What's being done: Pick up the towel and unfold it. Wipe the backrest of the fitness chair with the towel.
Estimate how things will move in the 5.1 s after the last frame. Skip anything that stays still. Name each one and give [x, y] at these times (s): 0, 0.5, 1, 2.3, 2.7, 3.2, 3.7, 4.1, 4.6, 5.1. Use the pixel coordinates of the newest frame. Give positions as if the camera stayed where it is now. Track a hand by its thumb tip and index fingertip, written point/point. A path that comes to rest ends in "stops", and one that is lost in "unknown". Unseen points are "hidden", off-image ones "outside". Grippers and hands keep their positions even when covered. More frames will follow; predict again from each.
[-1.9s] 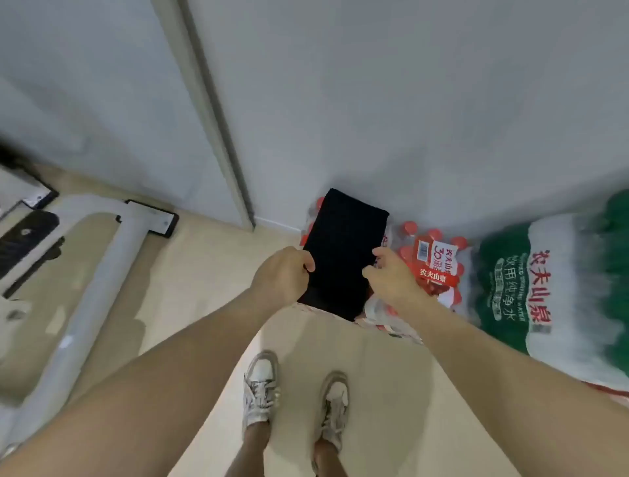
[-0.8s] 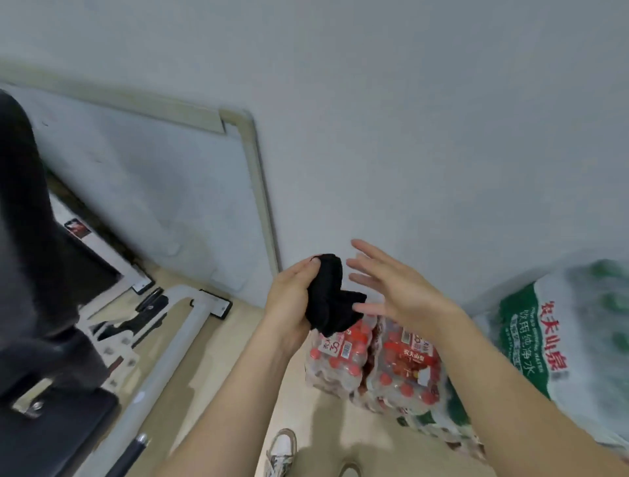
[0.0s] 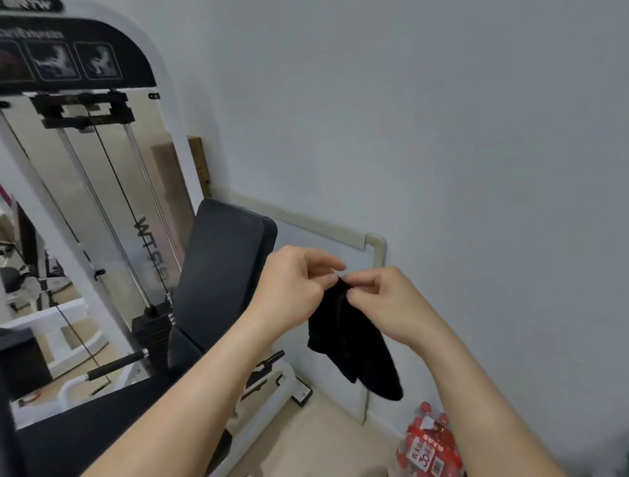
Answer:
black towel: [352, 337] [186, 357] [255, 299] [243, 229] [235, 227] [215, 218] [213, 214] [222, 199] [242, 214] [226, 205]
left hand: [333, 274]/[348, 269] [209, 266]/[220, 253] [250, 273]/[249, 280] [245, 227]/[233, 214] [225, 217]/[213, 206] [196, 207]/[204, 205] [198, 205]/[201, 207] [223, 206]/[214, 201] [223, 204]/[218, 196] [227, 213]/[220, 200]
right hand: [350, 294]/[327, 294] [215, 317]/[209, 314] [251, 247]/[247, 262] [239, 220]/[240, 203] [220, 210]/[227, 204] [193, 201]/[203, 206] [204, 203]/[196, 202] [223, 184]/[218, 181] [245, 179]/[250, 179] [225, 207]/[234, 208]

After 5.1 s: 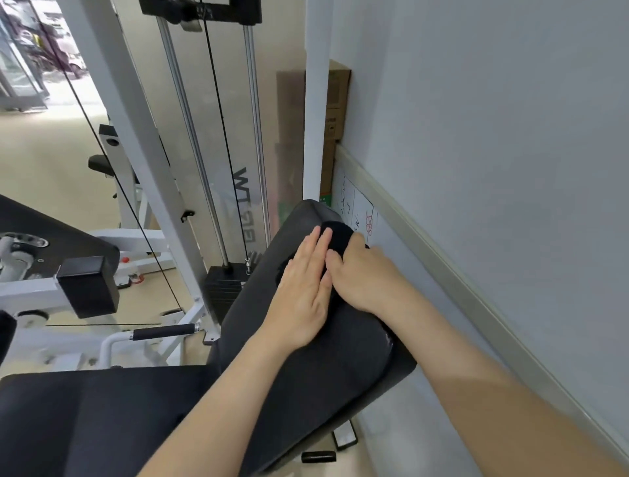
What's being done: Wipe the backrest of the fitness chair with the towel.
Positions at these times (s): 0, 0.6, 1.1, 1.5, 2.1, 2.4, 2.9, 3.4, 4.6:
black towel: [334, 244] [302, 215] [350, 278] [409, 375] [418, 452] [410, 442] [380, 387] [387, 348] [347, 238]
left hand: [329, 269]/[328, 231] [296, 199]/[296, 197] [347, 279]/[347, 272] [387, 376]/[383, 373] [417, 389]/[404, 414] [398, 399]/[382, 389] [365, 364]/[358, 364] [379, 348]/[377, 360] [350, 266]/[350, 232]
right hand: [333, 248]/[349, 245] [303, 190]/[302, 208] [355, 272]/[345, 248] [436, 344]/[427, 302] [439, 393]/[456, 395] [443, 409]/[451, 402] [411, 374]/[411, 381] [424, 372]/[417, 371] [356, 232]/[342, 251]

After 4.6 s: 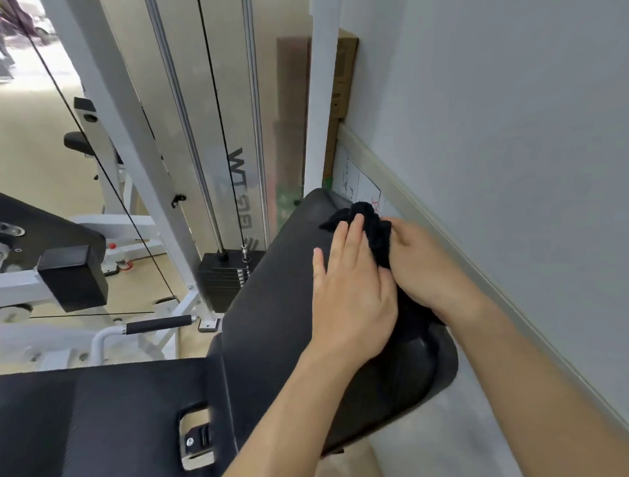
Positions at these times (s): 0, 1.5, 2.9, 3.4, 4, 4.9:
black towel: [371, 234] [296, 237] [259, 282] [286, 403] [263, 300] [262, 284]
left hand: [378, 267]/[374, 226] [301, 310]/[302, 273] [266, 330]/[267, 312] outside/[299, 438] [235, 294]/[246, 307] [231, 315]/[234, 290]
right hand: [382, 227]/[364, 247] [308, 283]/[298, 278] [257, 318]/[247, 293] [284, 469]/[284, 416] [241, 286]/[243, 257] [233, 317]/[229, 292]

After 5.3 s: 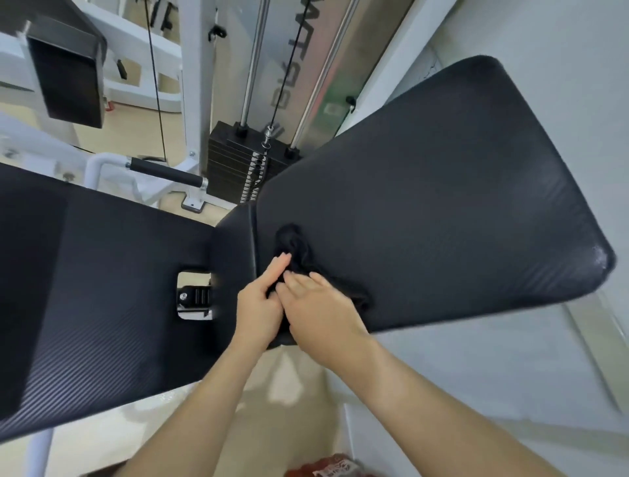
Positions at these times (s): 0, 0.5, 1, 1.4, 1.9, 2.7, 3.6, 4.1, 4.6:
black towel: [303, 264] [388, 340] [341, 322] [476, 302] [462, 307] [606, 266] [460, 109] [485, 163] [513, 133]
left hand: [280, 291]/[290, 254] [359, 354]/[375, 310] [333, 344]/[334, 294] [444, 326]/[478, 282] [441, 323]/[442, 269] outside/[604, 208] [488, 60]/[502, 73] [519, 140]/[489, 138] [520, 104]/[531, 107]
right hand: [287, 309]/[276, 273] [405, 377]/[380, 350] [346, 362]/[343, 320] [471, 329]/[479, 293] [473, 323]/[464, 295] [614, 227]/[603, 223] [475, 78]/[460, 87] [507, 168]/[496, 194] [534, 118]/[510, 115]

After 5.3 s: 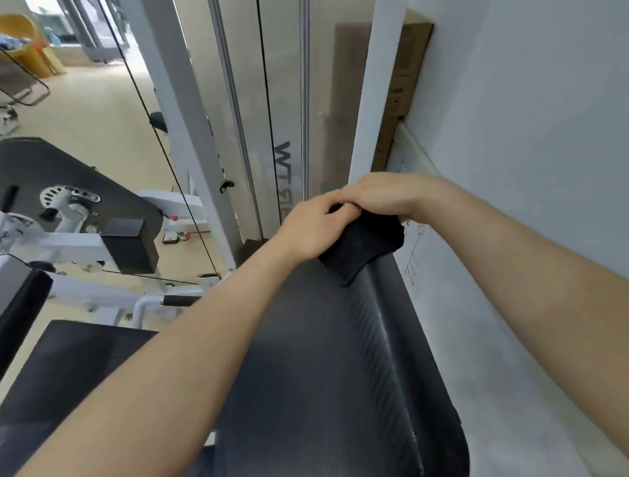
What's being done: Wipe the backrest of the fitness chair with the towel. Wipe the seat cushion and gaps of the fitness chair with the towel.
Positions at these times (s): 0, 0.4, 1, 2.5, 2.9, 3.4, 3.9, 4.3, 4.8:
black towel: [362, 241] [322, 259] [263, 322] [226, 368] [243, 349] [226, 318] outside outside outside
left hand: [355, 201]/[362, 198] [305, 237]/[303, 254] [242, 312]/[246, 316] [232, 402]/[228, 371] [243, 316]/[250, 312] [238, 349]/[238, 347] outside outside outside
right hand: [327, 199]/[342, 222] [295, 241]/[306, 252] [239, 307]/[253, 309] [229, 376]/[229, 347] [243, 305]/[247, 297] [221, 339]/[220, 332] outside outside outside

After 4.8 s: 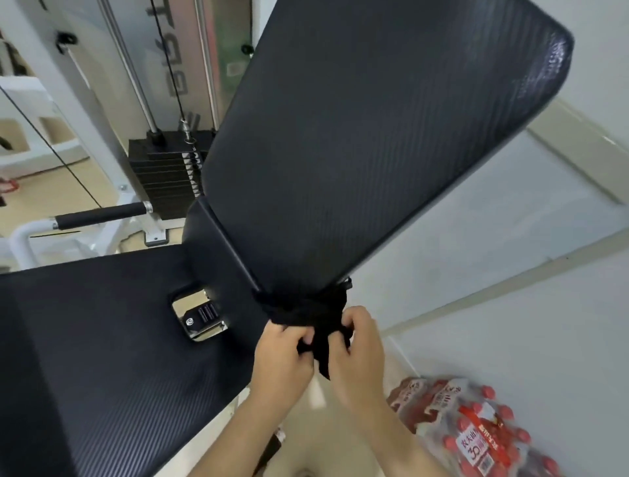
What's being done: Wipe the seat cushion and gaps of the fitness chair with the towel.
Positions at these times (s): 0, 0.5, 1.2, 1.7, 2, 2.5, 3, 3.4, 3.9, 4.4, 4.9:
black towel: [314, 315] [322, 306] [330, 291] [251, 311] [228, 254] [192, 198] [281, 328] [264, 334] [269, 316] [228, 313] [232, 289]
left hand: [299, 349]/[305, 341] [300, 339]/[320, 325] [301, 314]/[320, 294] [232, 297]/[244, 279] [220, 244]/[222, 239] [189, 193]/[188, 193] [268, 314]/[269, 312] [243, 326]/[239, 335] [252, 288]/[250, 292] [218, 300]/[215, 303] [220, 291]/[218, 290]
right hand: [339, 335]/[338, 329] [343, 327]/[345, 309] [349, 303]/[367, 271] [259, 330]/[259, 315] [203, 302]/[228, 263] [185, 239]/[198, 193] [293, 345]/[295, 314] [263, 347]/[274, 344] [268, 325]/[261, 315] [227, 315]/[225, 314] [231, 311]/[224, 309]

